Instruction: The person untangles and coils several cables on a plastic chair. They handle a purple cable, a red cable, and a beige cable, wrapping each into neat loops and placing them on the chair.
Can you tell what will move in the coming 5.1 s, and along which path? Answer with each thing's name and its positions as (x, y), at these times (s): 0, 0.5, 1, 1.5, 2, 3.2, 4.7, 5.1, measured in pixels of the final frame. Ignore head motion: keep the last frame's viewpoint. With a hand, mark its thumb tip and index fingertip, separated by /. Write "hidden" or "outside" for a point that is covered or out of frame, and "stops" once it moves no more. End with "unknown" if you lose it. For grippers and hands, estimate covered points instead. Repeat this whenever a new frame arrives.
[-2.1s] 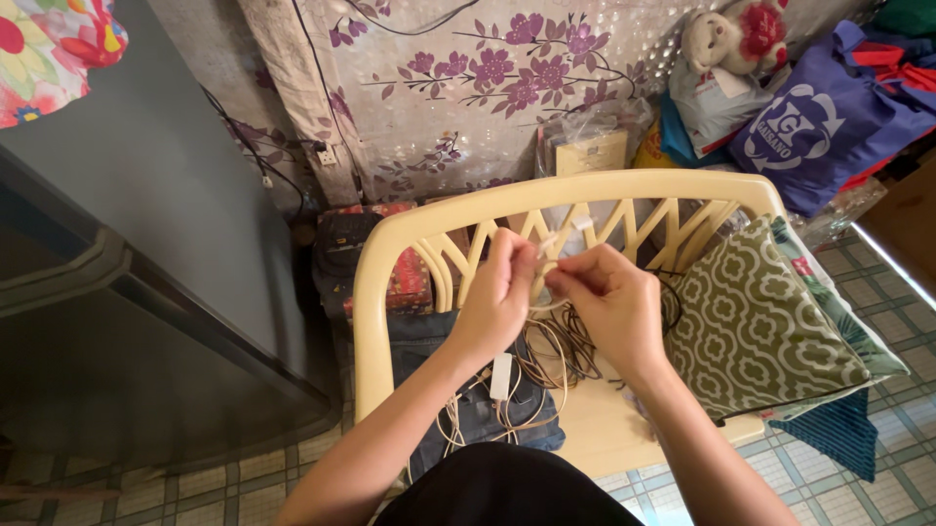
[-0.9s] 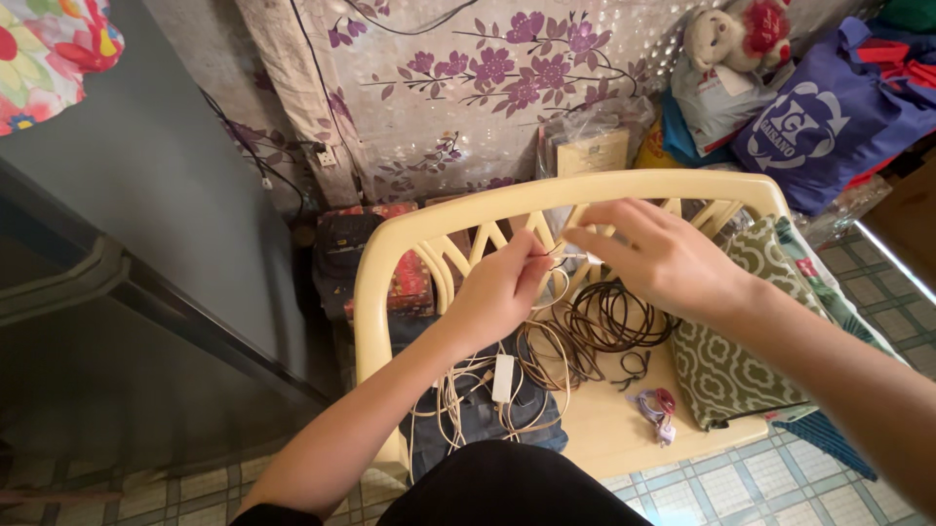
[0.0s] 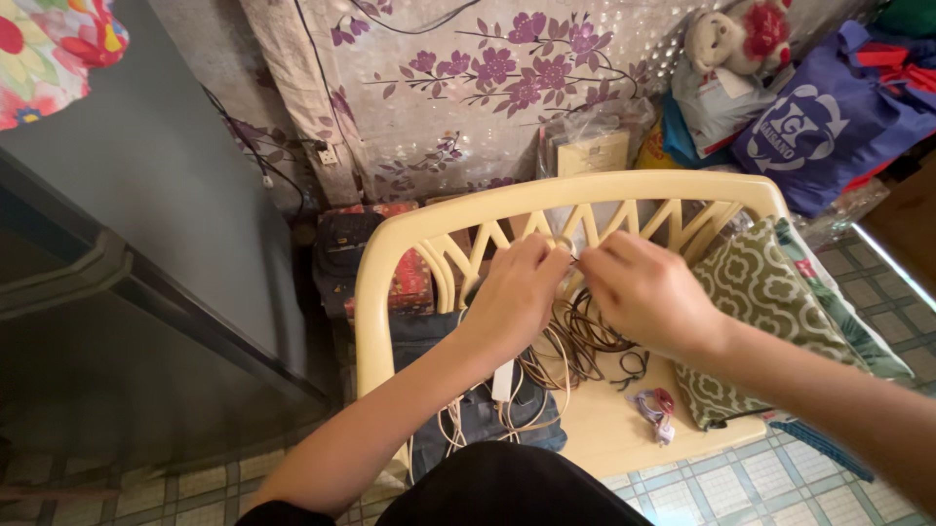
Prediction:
small coiled white cable with black charger: (570, 260) (563, 237) (536, 238) (491, 226) (481, 212) (488, 224) (602, 408) (615, 415)
left hand: (551, 283)/(562, 261) (565, 277)/(573, 248) (529, 260)/(540, 240) (496, 257)/(500, 239) (488, 241)/(493, 229) (488, 247)/(491, 231) (587, 430)/(577, 423) (600, 432)/(588, 425)
right hand: (591, 276)/(586, 269) (590, 271)/(579, 273) (555, 262)/(562, 244) (521, 264)/(517, 248) (509, 241)/(504, 250) (509, 237)/(502, 257) (621, 399)/(626, 393) (671, 387)/(674, 378)

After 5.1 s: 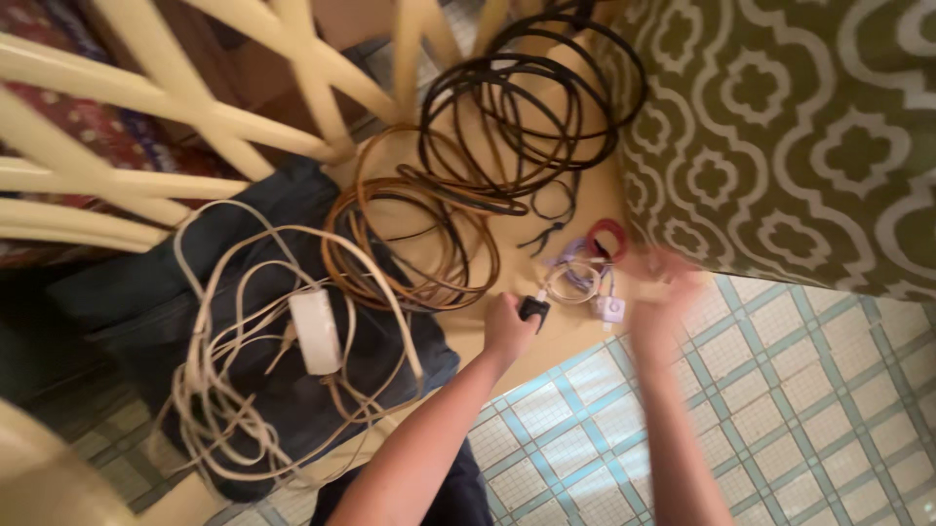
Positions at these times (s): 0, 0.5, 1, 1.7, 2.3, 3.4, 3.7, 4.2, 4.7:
small coiled white cable with black charger: (559, 291) (548, 246) stops
beige extension cord with white socket block: (314, 332) (314, 332) (314, 332) (314, 332) (289, 300) (193, 319) (229, 320) (290, 295) (243, 332)
thin tangled white cable with black adapter: (241, 380) (241, 380) (241, 380) (241, 380) (241, 380) (265, 371) (216, 389) (200, 363) (66, 457)
left hand: (537, 316)/(519, 307) (417, 345)/(430, 343) (206, 383)/(220, 374) (297, 368)/(274, 342) (321, 324)/(276, 314) (194, 394)/(178, 378) (200, 398)/(174, 379) (274, 407)/(262, 383) (218, 418)/(199, 367)
right hand: (653, 268)/(660, 248) (488, 239)/(492, 206) (284, 248)/(295, 212) (347, 318)/(399, 263) (328, 357)/(338, 308) (248, 332)/(221, 308) (335, 286)/(306, 255) (288, 323)/(348, 294) (286, 385)/(314, 343)

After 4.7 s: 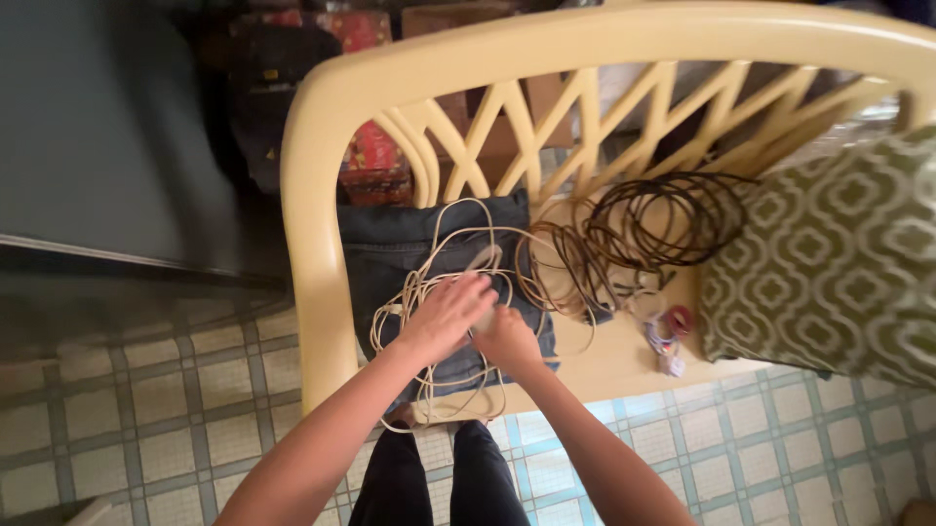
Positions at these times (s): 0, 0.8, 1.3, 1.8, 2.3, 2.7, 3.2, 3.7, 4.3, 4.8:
beige extension cord with white socket block: (484, 285) outside hidden hidden hidden hidden hidden hidden hidden hidden
left hand: (460, 333)/(488, 293) (547, 393)/(571, 361) (687, 437)/(627, 426) (716, 408)/(693, 302) (690, 349)/(671, 329) (736, 379)/(680, 343) (606, 420)/(585, 409) (648, 478)/(618, 459) outside/(649, 504) (692, 515)/(675, 478)
right hand: (476, 333)/(498, 312) (551, 354)/(528, 349) unknown

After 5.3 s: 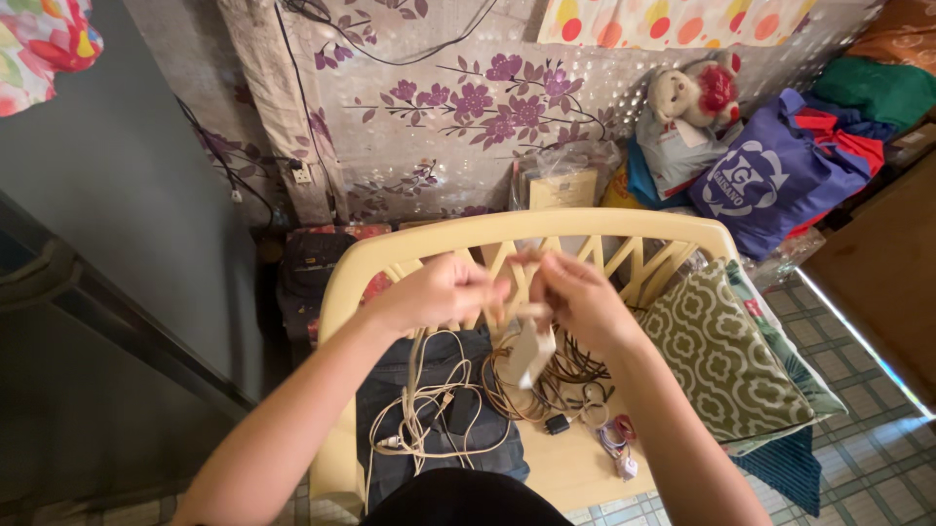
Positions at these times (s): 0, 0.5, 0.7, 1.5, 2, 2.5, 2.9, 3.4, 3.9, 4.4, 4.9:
beige extension cord with white socket block: (529, 351) (551, 362) (559, 363) (543, 290) (566, 376) (537, 375) (494, 349) (449, 362) (447, 375) (454, 357) (504, 299)
left hand: (503, 292)/(495, 319) (468, 227)/(492, 230) (470, 237)/(468, 226) (508, 308)/(507, 311) (505, 295)/(492, 284) (500, 253)/(496, 261) (444, 235)/(452, 230) (410, 254)/(420, 256) (421, 260)/(434, 269) (420, 283)/(411, 287) (443, 200)/(459, 214)
right hand: (552, 254)/(520, 260) (626, 249)/(595, 256) (636, 243)/(600, 244) (551, 235)/(555, 185) (526, 295)/(512, 304) (555, 246)/(542, 270) (496, 219)/(475, 240) (449, 243)/(418, 261) (467, 247)/(438, 263) (496, 219)/(445, 223) (579, 155)/(507, 152)

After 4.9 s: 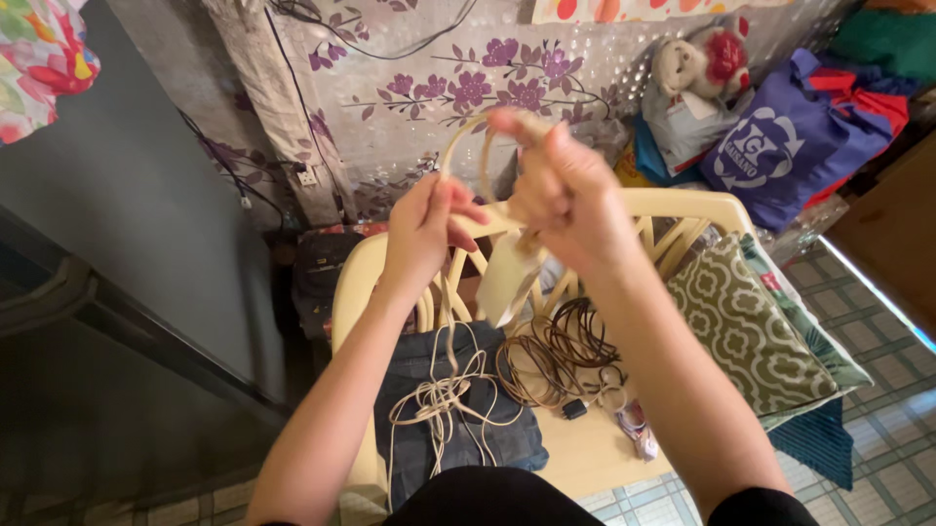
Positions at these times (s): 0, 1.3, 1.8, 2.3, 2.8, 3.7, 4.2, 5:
beige extension cord with white socket block: (506, 275) (570, 253) (543, 272) (727, 312) (644, 275) (597, 295) (559, 231) (547, 298)
left hand: (444, 183)/(462, 195) (518, 257)/(524, 267) (514, 284)/(510, 297) (457, 327)/(455, 331) (487, 338)/(484, 345) (515, 224)/(521, 226) (540, 236)/(531, 235) (578, 134)/(577, 151)
right hand: (567, 125)/(497, 128) (609, 156)/(591, 127) (534, 278)/(530, 254) (768, 229)/(756, 240) (879, 253)/(859, 248) (602, 218)/(594, 228) (600, 120)/(589, 132) (574, 211)/(563, 225)

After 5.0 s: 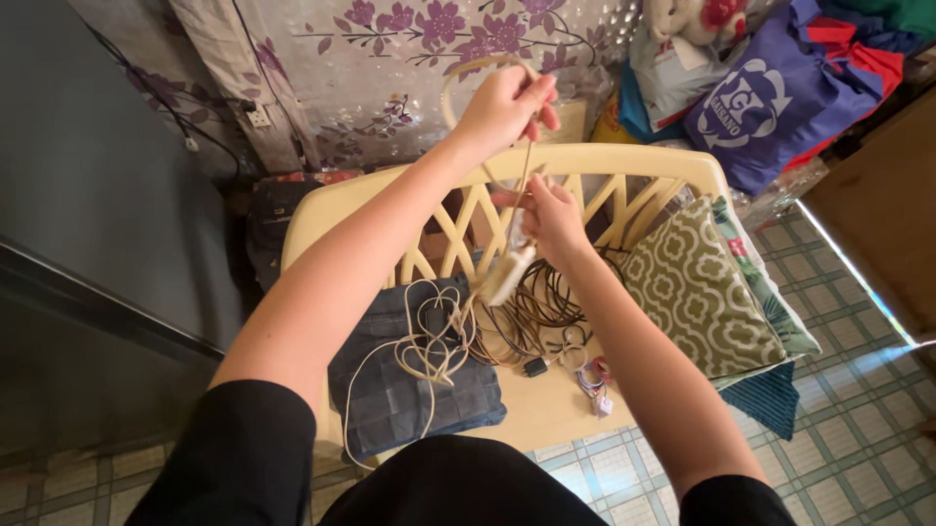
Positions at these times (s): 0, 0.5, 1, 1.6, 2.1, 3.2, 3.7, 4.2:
beige extension cord with white socket block: (507, 267) (516, 170) (615, 119) (510, 224) (542, 236) (524, 223) (494, 168) (437, 207)
left hand: (549, 82)/(547, 103) (505, 243)/(483, 224) (463, 170)/(468, 180) (396, 181)/(410, 180) (374, 188)/(379, 200) (422, 95)/(428, 108) unknown
right hand: (542, 171)/(530, 186) (580, 14)/(580, 32) outside/(705, 15) (554, 147)/(548, 165) (588, 179)/(583, 195) (552, 132)/(551, 152) (530, 48)/(521, 73) (462, 71)/(458, 98)

